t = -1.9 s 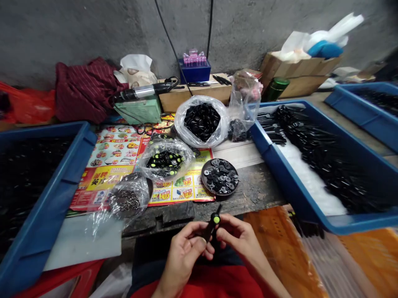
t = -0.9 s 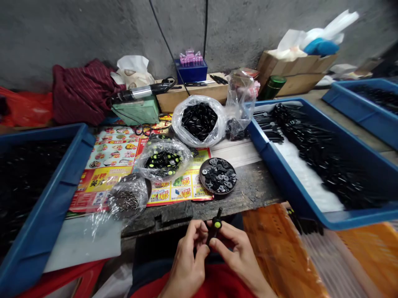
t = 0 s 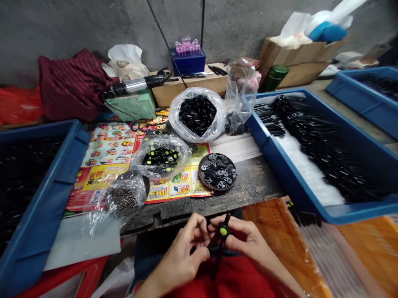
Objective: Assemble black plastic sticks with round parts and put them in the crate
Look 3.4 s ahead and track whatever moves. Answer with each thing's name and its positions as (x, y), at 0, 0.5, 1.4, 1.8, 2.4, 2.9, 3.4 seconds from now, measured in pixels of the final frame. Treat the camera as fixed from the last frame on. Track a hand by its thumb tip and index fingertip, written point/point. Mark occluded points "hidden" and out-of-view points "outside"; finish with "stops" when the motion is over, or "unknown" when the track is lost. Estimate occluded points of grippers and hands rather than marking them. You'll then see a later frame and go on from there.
black stick assembly with green button: (223, 234) (223, 233) (217, 222) (215, 223) (217, 225) (221, 220) (219, 223)
left hand: (209, 251)/(205, 238) (215, 256)/(209, 238) (207, 234)/(214, 223) (209, 232)/(214, 221) (211, 237)/(216, 226) (210, 236)/(214, 229) (202, 236)/(207, 226)
right hand: (224, 240)/(209, 228) (224, 235)/(211, 230) (220, 224)/(213, 217) (217, 226)/(215, 232) (219, 229)/(219, 238) (215, 225)/(214, 221) (213, 230)/(208, 223)

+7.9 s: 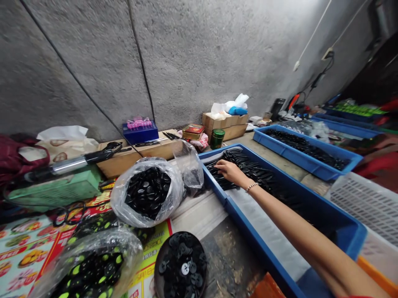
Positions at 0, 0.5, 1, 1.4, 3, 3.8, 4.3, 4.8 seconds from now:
black plastic stick: hidden (229, 160) outside outside outside outside outside outside
right hand: (220, 171)/(213, 168) (232, 161)/(223, 159) outside outside outside outside outside unknown

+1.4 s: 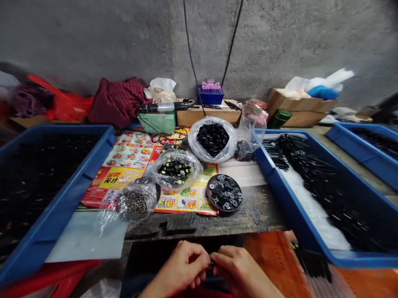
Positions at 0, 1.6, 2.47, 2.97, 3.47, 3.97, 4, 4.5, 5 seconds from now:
black plastic stick: (211, 266) (222, 242) (226, 252) (234, 238) (232, 246) (229, 254) (230, 254) (222, 251) (218, 254)
small black round washer: hidden hidden hidden hidden hidden (216, 190) (218, 191) (218, 233) (216, 241)
left hand: (215, 257)/(211, 275) (214, 250)/(208, 262) (222, 263)/(217, 289) (213, 247)/(217, 256) (214, 183)/(217, 184) (215, 189)/(217, 191) (215, 193)/(218, 193) (213, 232)/(218, 233) (213, 238)/(214, 240)
right hand: (219, 272)/(215, 277) (234, 250)/(230, 243) (224, 248)/(225, 248) (232, 235)/(229, 235) unknown

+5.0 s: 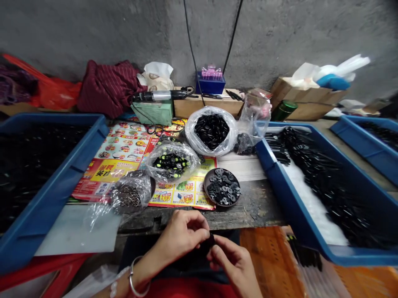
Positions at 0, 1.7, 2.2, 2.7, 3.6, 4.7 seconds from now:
black plastic stick: (213, 250) hidden hidden (172, 258) (205, 219) (206, 229)
black plastic stick: hidden hidden outside outside (168, 193) (198, 218)
left hand: (207, 235)/(208, 236) outside/(1, 248) outside outside (175, 196)/(178, 203) (193, 220)/(196, 217)

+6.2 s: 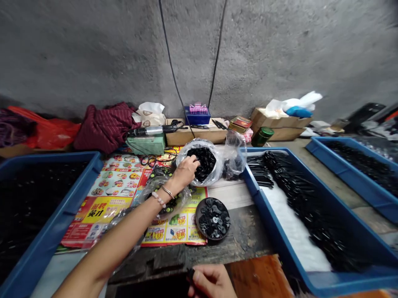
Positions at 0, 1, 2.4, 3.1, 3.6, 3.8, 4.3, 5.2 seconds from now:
black plastic stick: (195, 284) (197, 264) (198, 270) (193, 279) (192, 283) (189, 283) (178, 286) (184, 272)
black plastic stick: (193, 280) (196, 261) (196, 266) (190, 277) (189, 280) (186, 280) (175, 282) (181, 267)
black round cap: (197, 162) (187, 244) (193, 256) (187, 270) (185, 274) (183, 275) (173, 278) (178, 262)
left hand: (195, 168)/(202, 169) (183, 257)/(197, 242) (191, 253)/(190, 255) (182, 272)/(190, 272) (183, 277)/(191, 277) (176, 274)/(187, 269) (122, 244)/(130, 238) (142, 246)/(143, 248)
right hand: (194, 269)/(188, 288) (197, 254)/(190, 262) (193, 259)/(188, 272) (190, 269)/(186, 287) (187, 273)/outside (185, 275)/outside (172, 279)/outside (178, 266)/(175, 275)

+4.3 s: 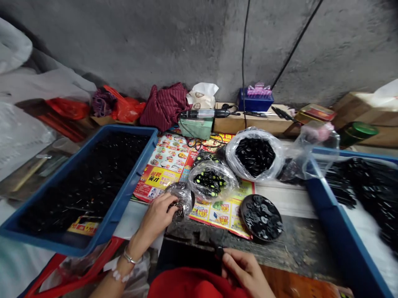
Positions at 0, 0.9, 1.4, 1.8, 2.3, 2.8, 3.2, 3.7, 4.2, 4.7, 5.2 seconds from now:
black plastic stick: (225, 261) (230, 251) (234, 250) (232, 251) (232, 253) (233, 254) (233, 262) (232, 262) (236, 275) (242, 278) (240, 277)
black plastic stick: (222, 256) (227, 245) (232, 245) (230, 246) (230, 249) (231, 250) (231, 258) (230, 259) (234, 272) (239, 275) (238, 274)
black round cap: (220, 252) (225, 240) (229, 239) (228, 241) (227, 243) (228, 244) (227, 251) (224, 251) (225, 260) (229, 261) (227, 258)
small metal screw: hidden (195, 215) (227, 241) (226, 239) (228, 241) (228, 242) hidden hidden hidden hidden hidden
left hand: (175, 206)/(180, 204) (196, 215)/(195, 216) (228, 246)/(225, 242) (223, 244)/(220, 241) (222, 244)/(220, 247) (224, 246)/(228, 232) (226, 251)/(224, 250) (221, 250)/(226, 247) (222, 263)/(232, 268) (223, 257)/(231, 260) (222, 257)/(231, 257)
right hand: (221, 253)/(224, 276) (227, 244)/(218, 249) (231, 247)/(223, 241) (233, 255)/(225, 243) (232, 257)/(225, 242) (233, 255)/(223, 251) (227, 258)/(222, 278) (228, 255)/(218, 267) (229, 263)/(228, 284) (232, 266)/(231, 290) (229, 259)/(226, 276)

